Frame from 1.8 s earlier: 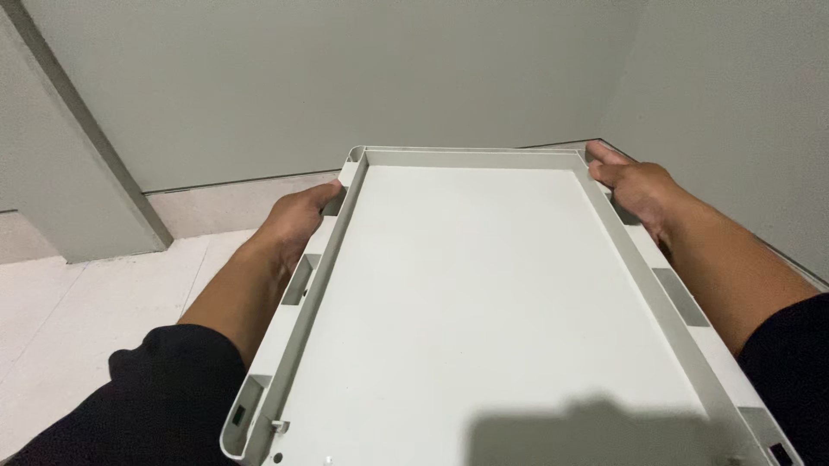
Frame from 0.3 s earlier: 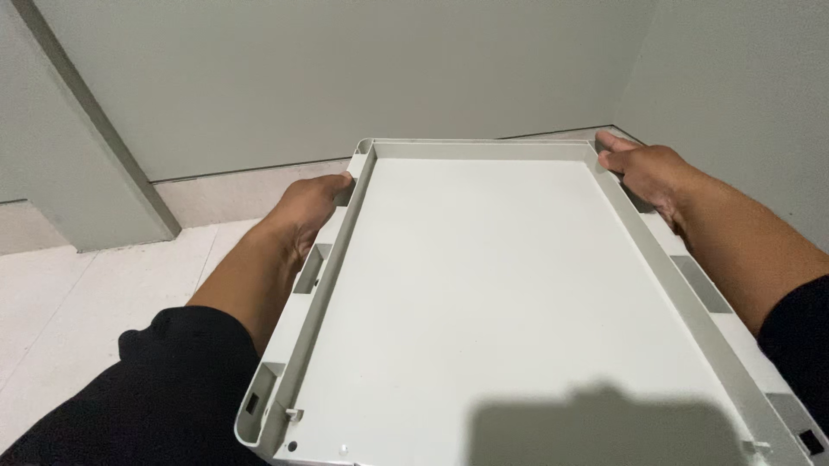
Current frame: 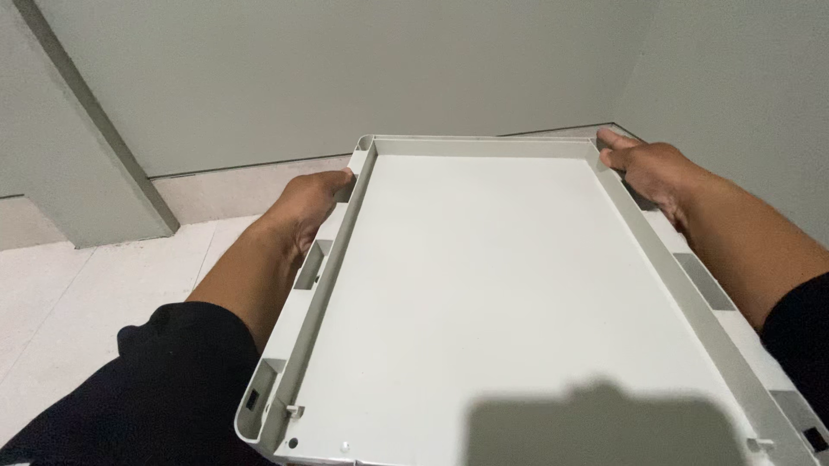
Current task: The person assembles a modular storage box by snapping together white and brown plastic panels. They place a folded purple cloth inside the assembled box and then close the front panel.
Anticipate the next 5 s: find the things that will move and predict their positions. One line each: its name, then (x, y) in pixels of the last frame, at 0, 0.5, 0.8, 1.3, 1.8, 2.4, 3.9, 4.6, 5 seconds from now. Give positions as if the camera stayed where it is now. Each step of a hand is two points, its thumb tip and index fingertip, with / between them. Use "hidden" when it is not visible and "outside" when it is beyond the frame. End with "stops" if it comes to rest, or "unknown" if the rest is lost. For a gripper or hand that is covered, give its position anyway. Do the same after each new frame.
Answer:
left hand: (341, 178)/(348, 192) (343, 178)/(343, 192) (336, 194)/(346, 211) (336, 235)/(339, 237) (326, 246)/(320, 261) (297, 314)/(331, 343) outside/(309, 423) outside/(325, 419) outside/(352, 426)
right hand: (603, 155)/(600, 140) (595, 154)/(596, 140) (622, 169)/(614, 166) (649, 217)/(647, 223) (654, 238)/(648, 256) (702, 303)/(674, 315) outside outside/(376, 399) outside/(407, 403)

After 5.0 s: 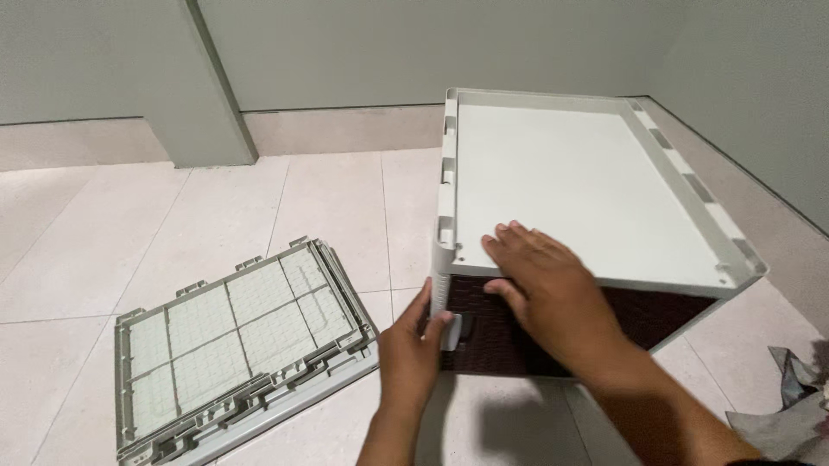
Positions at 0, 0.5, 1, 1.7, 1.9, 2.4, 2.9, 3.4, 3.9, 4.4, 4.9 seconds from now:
brown woven plastic door panel: (570, 330) (570, 323) (570, 323) (590, 311) (602, 323) (691, 411) (820, 455) outside outside stops
left hand: (450, 317)/(430, 281) (465, 332)/(441, 287) (478, 330)/(455, 284) (465, 381)/(475, 316) (463, 383)/(474, 324) outside outside outside outside outside outside
right hand: (488, 291)/(486, 242) (508, 291)/(499, 245) (529, 290)/(528, 243) (489, 331)/(489, 327) (498, 363)/(503, 356) outside outside outside outside outside outside

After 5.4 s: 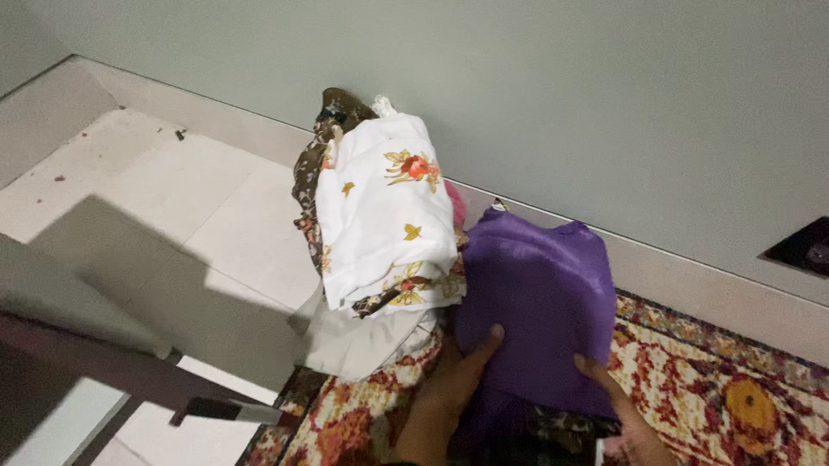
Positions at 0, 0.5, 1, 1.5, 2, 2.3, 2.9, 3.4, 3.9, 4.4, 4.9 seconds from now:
folded cloth stack with purple top: (538, 317) (557, 265) (400, 142) hidden outside outside outside (0, 459) outside outside outside
left hand: (499, 323)/(467, 315) (501, 286)/(475, 265) (219, 202)/(305, 192) unknown
right hand: (576, 363)/(555, 368) (606, 309)/(597, 300) (498, 155)/(490, 163) unknown

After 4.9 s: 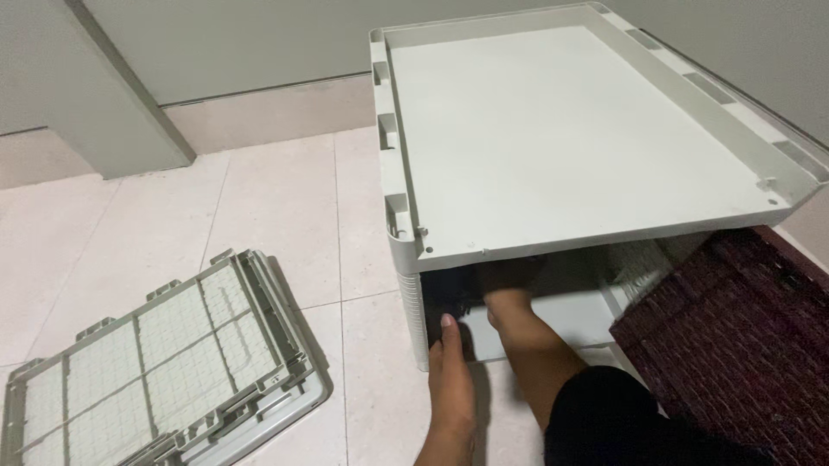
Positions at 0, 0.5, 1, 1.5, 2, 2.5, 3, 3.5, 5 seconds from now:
brown woven plastic door panel: (738, 349) (738, 349) (777, 381) (630, 372) (593, 314) (572, 297) (569, 298) (559, 288) (559, 288)
folded cloth stack with purple top: (464, 285) (491, 278) (491, 278) (491, 278) hidden hidden hidden hidden hidden
left hand: (447, 316)/(452, 334) (481, 360)/(472, 341) (488, 425)/(470, 371) (470, 411)/(439, 351) (522, 434)/(398, 304) (462, 348)/(406, 282) (441, 327)/(413, 298) (457, 390)/(406, 304) (448, 365)/(411, 332)
right hand: (480, 244)/(503, 233) (542, 295)/(591, 262) outside (678, 433)/(674, 379) (558, 343)/(569, 280) (481, 303)/(490, 193) (470, 272)/(482, 209) stops

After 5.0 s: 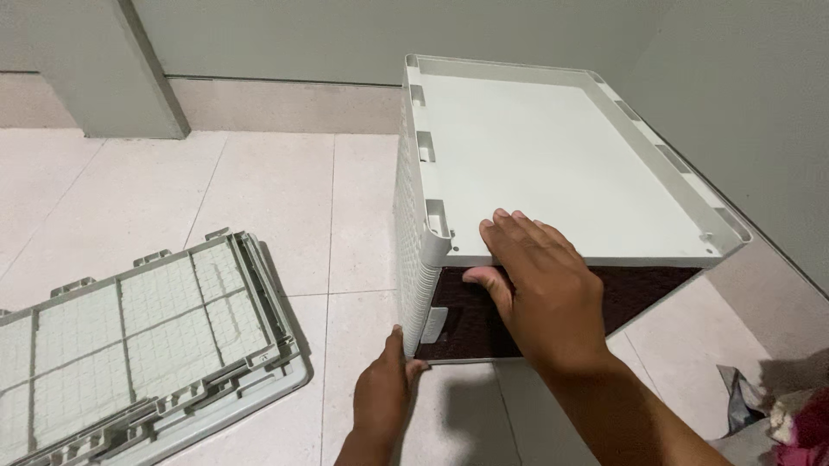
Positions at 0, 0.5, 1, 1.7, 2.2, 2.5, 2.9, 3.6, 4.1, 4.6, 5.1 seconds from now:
white woven plastic side panel: (127, 339) (127, 339) (127, 339) (127, 339) (127, 339) (117, 321) (112, 297) (168, 239) (105, 298) (187, 303) (205, 300)
left hand: (426, 363)/(396, 330) (424, 403)/(376, 343) outside/(28, 358) unknown
right hand: (469, 280)/(486, 231) (472, 276)/(483, 228) (328, 363)/(394, 277) (354, 290)/(329, 265) (262, 274)/(275, 277) (261, 297)/(279, 286) (272, 315)/(283, 275) (242, 385)/(260, 297) (299, 366)/(320, 305) (327, 332)/(319, 322) (332, 344)/(337, 316)

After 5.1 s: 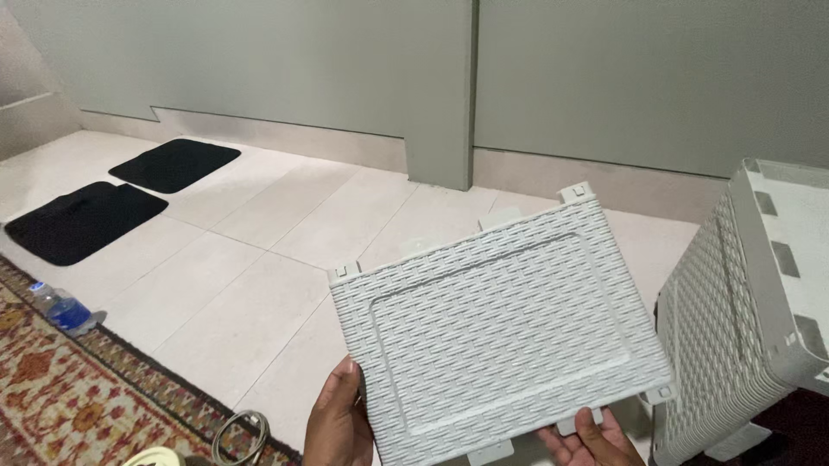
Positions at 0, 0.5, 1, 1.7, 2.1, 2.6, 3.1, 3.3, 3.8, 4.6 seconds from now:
white woven plastic side panel: (499, 330) (508, 328) (509, 357) (507, 322) (600, 338) outside outside outside outside outside
left hand: (351, 364)/(370, 352) (345, 353)/(361, 351) (397, 342)/(388, 326) (403, 346)/(430, 338) (458, 354)/(483, 348) (734, 349)/(670, 269) outside/(795, 269) outside/(790, 275) outside/(785, 278) (825, 371)/(753, 296)
right hand: (578, 408)/(578, 384) (601, 396)/(594, 377) (614, 284)/(600, 273) (713, 374)/(795, 327) (738, 423)/(750, 398) outside outside outside outside outside

